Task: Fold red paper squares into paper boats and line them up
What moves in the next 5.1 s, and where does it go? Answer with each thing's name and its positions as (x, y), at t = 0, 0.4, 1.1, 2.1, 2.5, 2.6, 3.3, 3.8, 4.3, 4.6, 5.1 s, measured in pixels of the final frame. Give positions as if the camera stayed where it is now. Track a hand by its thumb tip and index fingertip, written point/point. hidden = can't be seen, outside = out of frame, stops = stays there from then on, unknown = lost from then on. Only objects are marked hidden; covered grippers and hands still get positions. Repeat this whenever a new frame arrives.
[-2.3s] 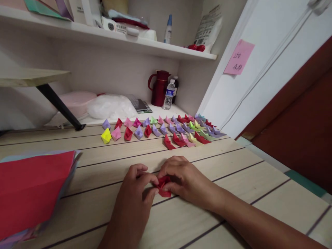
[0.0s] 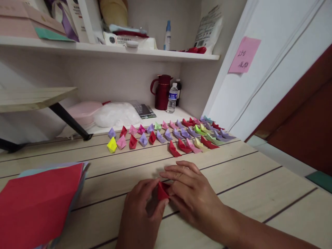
red paper boat: (162, 192) (163, 189) (162, 194) (172, 197) (171, 197) (170, 197) (164, 194) (160, 195) (161, 192) (175, 182) (168, 185)
left hand: (159, 198)/(160, 183) (163, 196)/(160, 179) (157, 200)/(162, 188) (158, 202)/(171, 194) (162, 203)/(165, 207) (164, 203)/(166, 206) (164, 197)/(152, 171) (166, 200)/(165, 188) (167, 196)/(167, 186) (158, 184)/(158, 190) (158, 187)/(160, 187)
right hand: (168, 191)/(167, 194) (169, 190)/(171, 196) (168, 191)/(170, 197) (174, 192)/(174, 194) (174, 199)/(173, 202) (175, 199)/(173, 202) (171, 194)/(173, 200) (170, 196)/(172, 201) (169, 192)/(172, 199) (174, 179)/(175, 185) (168, 185)/(172, 190)

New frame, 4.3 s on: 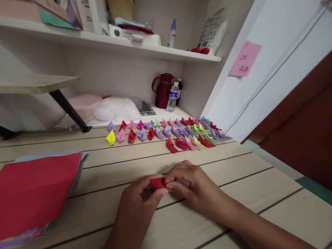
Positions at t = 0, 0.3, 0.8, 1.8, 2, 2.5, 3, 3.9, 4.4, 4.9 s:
red paper boat: (158, 183) (173, 174) (166, 175) (165, 179) (163, 184) (160, 184) (161, 185) (162, 186) (170, 173) (168, 176)
left hand: (164, 187)/(164, 178) (156, 175)/(155, 181) (156, 177)/(158, 178) (156, 194)/(164, 178) (156, 191)/(160, 182) (155, 189)/(159, 177) (153, 188)/(156, 185) (155, 185)/(158, 187) (158, 179)/(151, 162) (174, 187)/(168, 174)
right hand: (166, 183)/(168, 189) (172, 170)/(173, 176) (166, 175)/(170, 181) (171, 174)/(165, 179) (169, 178)/(164, 185) (170, 182)/(166, 188) (169, 182)/(165, 188) (165, 189)/(167, 194) (174, 171)/(174, 174) (177, 178)/(178, 179)

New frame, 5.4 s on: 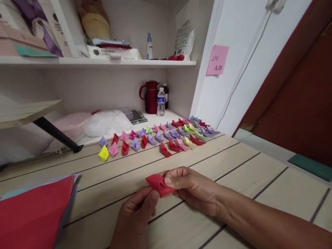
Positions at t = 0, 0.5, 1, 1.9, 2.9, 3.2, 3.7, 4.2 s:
red paper boat: (160, 185) (158, 179) (154, 185) (148, 180) (153, 186) stops
left hand: (159, 190)/(156, 186) (153, 191)/(134, 173) (148, 199)/(152, 188) (148, 190)/(142, 205) (155, 190)/(156, 199) (157, 191)/(157, 201) (153, 188)/(156, 196) (154, 188)/(161, 192)
right hand: (163, 186)/(167, 188) (171, 181)/(161, 183) (165, 186)/(154, 189) (165, 174)/(154, 173) (163, 180)/(162, 191) (163, 191)/(162, 188) (163, 174)/(163, 188) (160, 202)/(162, 193)

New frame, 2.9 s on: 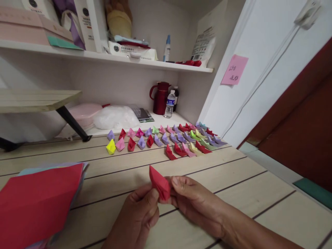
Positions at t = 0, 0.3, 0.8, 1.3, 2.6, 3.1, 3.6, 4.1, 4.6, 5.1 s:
red paper boat: (160, 185) (161, 185) (159, 184) (161, 184) (164, 186) (166, 188) (160, 183) (155, 179) stops
left hand: (162, 189)/(161, 197) (163, 190)/(162, 200) (161, 187)/(162, 195) (162, 187)/(166, 192) (166, 191)/(172, 196) (167, 191)/(174, 192) (162, 189)/(164, 187) (157, 184)/(158, 185) stops
right hand: (171, 181)/(169, 192) (171, 192)/(168, 189) (171, 175)/(169, 189) (167, 202)/(168, 193) (170, 194)/(171, 192) (170, 196)/(172, 181) (168, 176)/(166, 169) (157, 200)/(162, 166) (161, 191)/(166, 183) (159, 193)/(159, 182)

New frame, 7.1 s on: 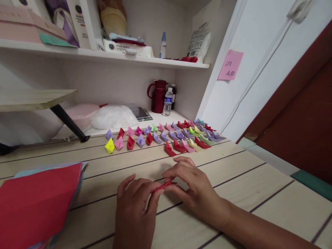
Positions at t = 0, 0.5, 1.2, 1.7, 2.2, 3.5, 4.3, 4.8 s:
red paper boat: (163, 186) (165, 185) (164, 187) (163, 191) (166, 184) (159, 197) (169, 198) (166, 195)
left hand: (158, 187)/(161, 188) (161, 190)/(162, 188) (160, 182)/(165, 185) (160, 189)/(162, 194) (147, 177)/(151, 168) (167, 187)/(172, 188) (169, 190)/(172, 209) (167, 189)/(171, 210)
right hand: (166, 185)/(165, 180) (167, 182)/(173, 187) (164, 181)/(169, 186) (163, 189)/(164, 190) (165, 181)/(170, 184) (169, 193)/(172, 207) (168, 188)/(174, 196) (166, 180)/(170, 195)

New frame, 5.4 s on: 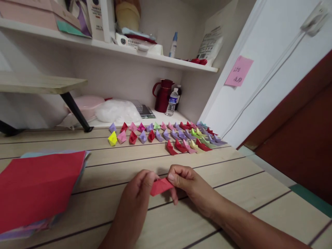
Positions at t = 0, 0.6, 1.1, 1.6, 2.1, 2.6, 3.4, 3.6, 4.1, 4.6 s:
red paper boat: (162, 186) (154, 184) (160, 184) (162, 181) (158, 178) (163, 178) (164, 177) (162, 179) (163, 179) (162, 184)
left hand: (156, 172)/(160, 183) (163, 184)/(165, 189) (164, 183)/(163, 197) (165, 177)/(164, 210) (143, 164)/(160, 179) (155, 170)/(160, 175) (162, 178)/(164, 177) (163, 180)/(165, 177) (157, 183)/(160, 173) (156, 189)/(161, 175)
right hand: (168, 174)/(175, 187) (168, 178)/(171, 192) (167, 185)/(171, 191) (167, 180)/(173, 188) (166, 178)/(170, 187) (165, 183)/(161, 167) (169, 181)/(164, 181) (167, 179)/(163, 181) (172, 175)/(168, 178) (168, 178)/(166, 183)

